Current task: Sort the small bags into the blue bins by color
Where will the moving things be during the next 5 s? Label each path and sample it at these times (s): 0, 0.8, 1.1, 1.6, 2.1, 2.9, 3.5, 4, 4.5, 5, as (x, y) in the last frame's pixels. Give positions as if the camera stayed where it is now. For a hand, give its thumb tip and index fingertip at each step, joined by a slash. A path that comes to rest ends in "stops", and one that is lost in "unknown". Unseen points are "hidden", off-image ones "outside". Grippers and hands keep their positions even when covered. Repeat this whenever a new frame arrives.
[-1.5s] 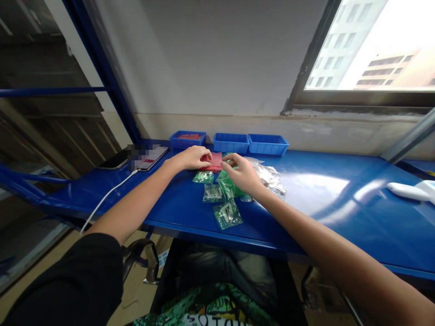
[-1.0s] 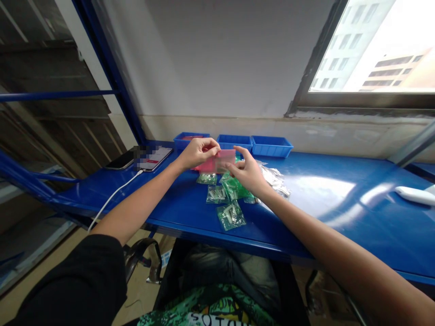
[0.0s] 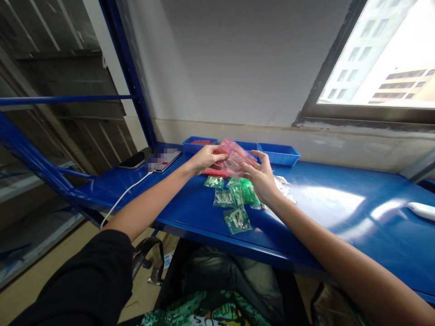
pink zip bag: (235, 158) (200, 134) (203, 136) (210, 142) (210, 142) hidden hidden hidden hidden hidden
pink zip bag: (215, 172) (215, 172) (215, 172) (215, 172) (219, 168) (224, 159) (217, 134) (204, 140) stops
left hand: (230, 158)/(230, 159) (204, 126)/(203, 128) unknown
right hand: (242, 166)/(250, 153) (236, 166)/(242, 159) (237, 165)/(242, 158) (235, 168)/(238, 162) (232, 174)/(232, 167) (231, 169)/(238, 154) (240, 161)/(240, 158) (240, 163)/(239, 161) (237, 168)/(235, 166) (234, 170)/(233, 169)

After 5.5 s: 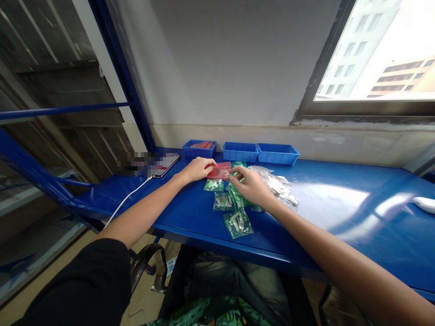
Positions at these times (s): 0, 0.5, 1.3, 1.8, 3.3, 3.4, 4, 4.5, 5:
pink zip bag: (218, 170) (216, 172) (212, 173) (219, 164) (205, 142) (205, 143) hidden hidden (202, 144)
left hand: (214, 167)/(217, 167) (213, 170)/(210, 166) (207, 166)/(206, 167) (212, 152)/(211, 154) (206, 144)/(203, 140) (206, 146)/(202, 144) (213, 146)/(210, 146) (216, 141)/(210, 146) (210, 167)/(208, 163)
right hand: (230, 178)/(229, 175) (230, 177)/(229, 175) (230, 177)/(229, 175) (230, 173)/(239, 159) (229, 173)/(229, 171) (229, 173)/(229, 171) (229, 175)/(228, 174) (228, 176)/(227, 177) (227, 177)/(226, 178)

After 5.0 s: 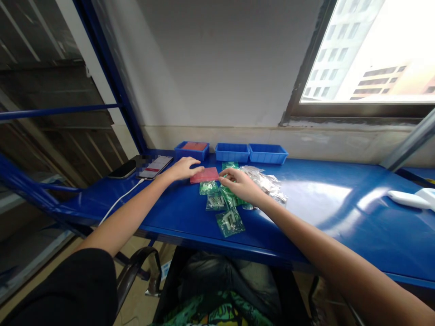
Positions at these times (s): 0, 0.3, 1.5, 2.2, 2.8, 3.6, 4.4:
pink zip bag: (205, 175) (205, 174) (226, 164) (209, 151) (199, 144) (197, 144) (196, 146)
left hand: (203, 168)/(201, 164) (203, 178)/(198, 168) (217, 167)/(218, 162) unknown
right hand: (219, 178)/(218, 179) (218, 179)/(218, 179) (225, 168)/(226, 170) (224, 170)/(226, 167) (223, 173)/(224, 169) (221, 178)/(221, 174) (221, 179)/(219, 179)

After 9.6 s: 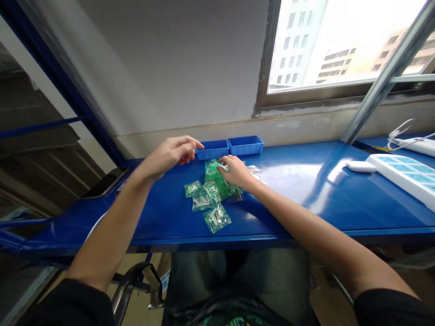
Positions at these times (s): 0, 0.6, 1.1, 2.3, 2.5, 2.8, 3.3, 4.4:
blue plastic bin: hidden (167, 159) (167, 159) (167, 159) (170, 156) (174, 156) (188, 155) hidden
blue plastic bin: (246, 146) (246, 146) (246, 146) (246, 146) (242, 148) (246, 146) (255, 146) (256, 146)
right hand: (218, 168)/(218, 165) (215, 158)/(214, 160) (217, 166)/(214, 165) (231, 147)/(236, 137) (238, 154)/(243, 143) (226, 153)/(228, 145) (235, 148)/(235, 145) (233, 150)/(235, 142)

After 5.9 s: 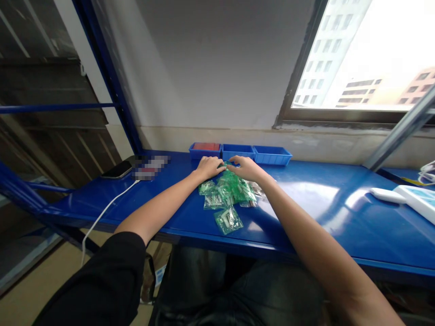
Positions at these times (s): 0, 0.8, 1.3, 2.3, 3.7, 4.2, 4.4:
small green bag: (226, 167) (224, 163) (223, 162) (230, 151) hidden hidden hidden
small clear bag: hidden hidden hidden hidden (247, 164) (240, 151) (229, 157)
left hand: (224, 168)/(222, 166) (216, 161)/(219, 160) (217, 152)/(221, 149) (232, 157)/(231, 156) (228, 172)/(229, 169) (225, 149)/(232, 162) (225, 153)/(228, 158)
right hand: (228, 165)/(228, 162) (229, 166)/(231, 159) (226, 158)/(227, 162) (232, 157)/(233, 148) (253, 164)/(250, 165) (244, 155)/(244, 155) (237, 164)/(233, 162)

